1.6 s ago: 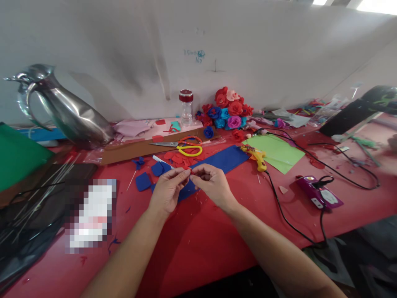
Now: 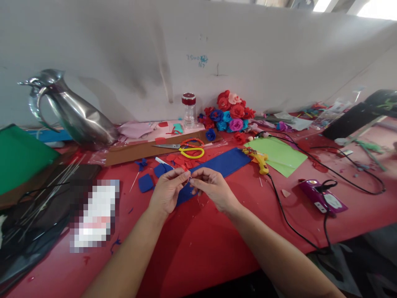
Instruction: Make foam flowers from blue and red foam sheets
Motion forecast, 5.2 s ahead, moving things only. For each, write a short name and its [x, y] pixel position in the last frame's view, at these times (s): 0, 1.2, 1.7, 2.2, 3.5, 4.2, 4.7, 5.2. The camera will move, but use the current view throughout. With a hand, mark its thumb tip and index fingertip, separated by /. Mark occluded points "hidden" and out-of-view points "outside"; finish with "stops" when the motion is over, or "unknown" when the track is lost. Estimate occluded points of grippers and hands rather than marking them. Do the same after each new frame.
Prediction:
left hand: [192, 173]/[186, 176] [194, 176]/[192, 180] [191, 174]/[188, 178] [194, 174]/[194, 174] [192, 174]/[192, 175] [190, 173]/[185, 175] stops

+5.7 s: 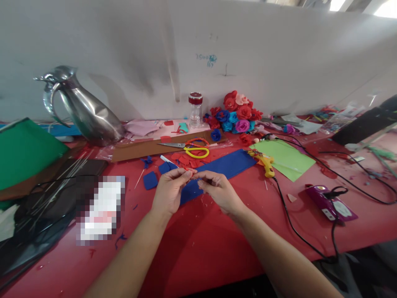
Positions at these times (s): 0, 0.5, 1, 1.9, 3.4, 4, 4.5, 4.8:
toothpick with red foam bud: [194, 174] [192, 174] [191, 175] [189, 171] [199, 173] [201, 176] stops
left hand: [196, 172]/[191, 174] [192, 167]/[193, 168] [182, 161]/[186, 162] [182, 165]/[178, 168] [195, 175]/[199, 174] [198, 177]/[203, 179] stops
right hand: [197, 184]/[190, 181] [199, 181]/[193, 178] [198, 182]/[192, 179] [204, 176]/[193, 174] [228, 159]/[225, 171] [219, 170]/[216, 175] [219, 171]/[216, 177] [222, 177]/[219, 177]

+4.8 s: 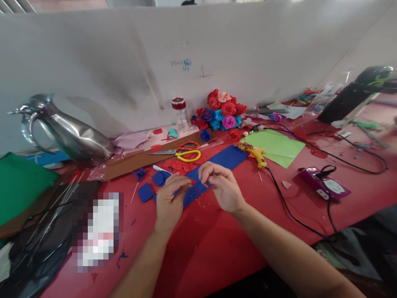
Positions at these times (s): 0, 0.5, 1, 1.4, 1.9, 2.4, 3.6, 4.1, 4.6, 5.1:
toothpick with red foam bud: [192, 183] [187, 184] [186, 181] [190, 179] [186, 184] [190, 181] [159, 180] [159, 180] [162, 182] [161, 179]
left hand: [190, 183]/[194, 185] [188, 180]/[184, 182] [187, 178]/[186, 177] [193, 180]/[192, 178] [190, 179]/[189, 179] [191, 181]/[190, 182] [163, 175]/[157, 174] [165, 180]/[159, 174] [160, 172]/[159, 177] [178, 173]/[176, 175]
right hand: [209, 178]/[207, 179] [208, 166]/[208, 172] [189, 179]/[192, 172] [189, 177]/[195, 186] [199, 166]/[201, 170] [208, 165]/[210, 169] [195, 184]/[192, 180] [194, 185]/[193, 176] [182, 169]/[182, 171] [186, 177]/[188, 178]

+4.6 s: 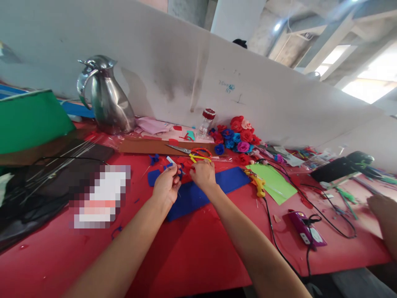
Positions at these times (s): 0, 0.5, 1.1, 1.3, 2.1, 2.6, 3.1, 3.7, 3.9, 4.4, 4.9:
toothpick with red foam bud: [178, 174] [179, 171] [180, 167] [180, 166] [185, 169] [182, 170] [184, 165] [184, 165] [187, 164] [194, 173] hidden
red foam petal: [192, 172] [198, 178] [200, 177] [200, 177] [201, 175] [199, 176] [198, 177] [202, 176] [204, 177] [212, 196] [210, 204]
yellow hot glue gun: [257, 183] [257, 183] [257, 183] [257, 183] [257, 183] [257, 183] [257, 183] [257, 183] [257, 183] [257, 183] [253, 193]
left hand: [179, 164]/[177, 168] [199, 171]/[193, 173] [201, 177]/[191, 174] [201, 177]/[191, 174] [205, 178]/[198, 176] [202, 176]/[191, 174] [203, 173]/[191, 175] [205, 178]/[193, 174] [207, 181]/[196, 177] [215, 193]/[207, 189] [214, 206]/[208, 201]
right hand: [193, 170]/[191, 171] [202, 177]/[202, 179] [205, 179]/[204, 176] [205, 179]/[204, 177] [204, 176]/[202, 178] [202, 174]/[200, 170] [199, 180]/[200, 180] [205, 176]/[205, 176] [227, 175]/[224, 178] [294, 203]/[289, 198] unknown

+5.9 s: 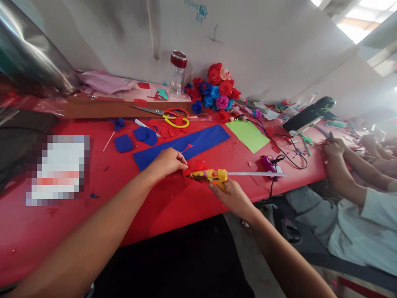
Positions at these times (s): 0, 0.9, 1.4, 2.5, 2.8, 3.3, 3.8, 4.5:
toothpick with red foam bud: hidden hidden hidden hidden hidden [165, 133] [175, 135] [180, 138]
red foam petal: [187, 171] [187, 170] [189, 169] [181, 154] [176, 149] [181, 143] [190, 127] [191, 129]
yellow hot glue gun: [212, 176] [211, 175] [216, 173] [234, 129] [239, 132] stops
left hand: [186, 168]/[187, 168] [184, 171]/[186, 169] [184, 170]/[185, 169] [183, 150]/[181, 151] [178, 147]/[176, 146] [174, 135]/[172, 139] [178, 131]/[177, 139] [181, 140]/[181, 143]
right hand: [208, 185]/[219, 194] [207, 183]/[221, 192] [213, 181]/[224, 192] [220, 131]/[218, 130] [184, 137]/[181, 141] [185, 139]/[181, 143] [192, 120]/[191, 125] [195, 122]/[194, 127]

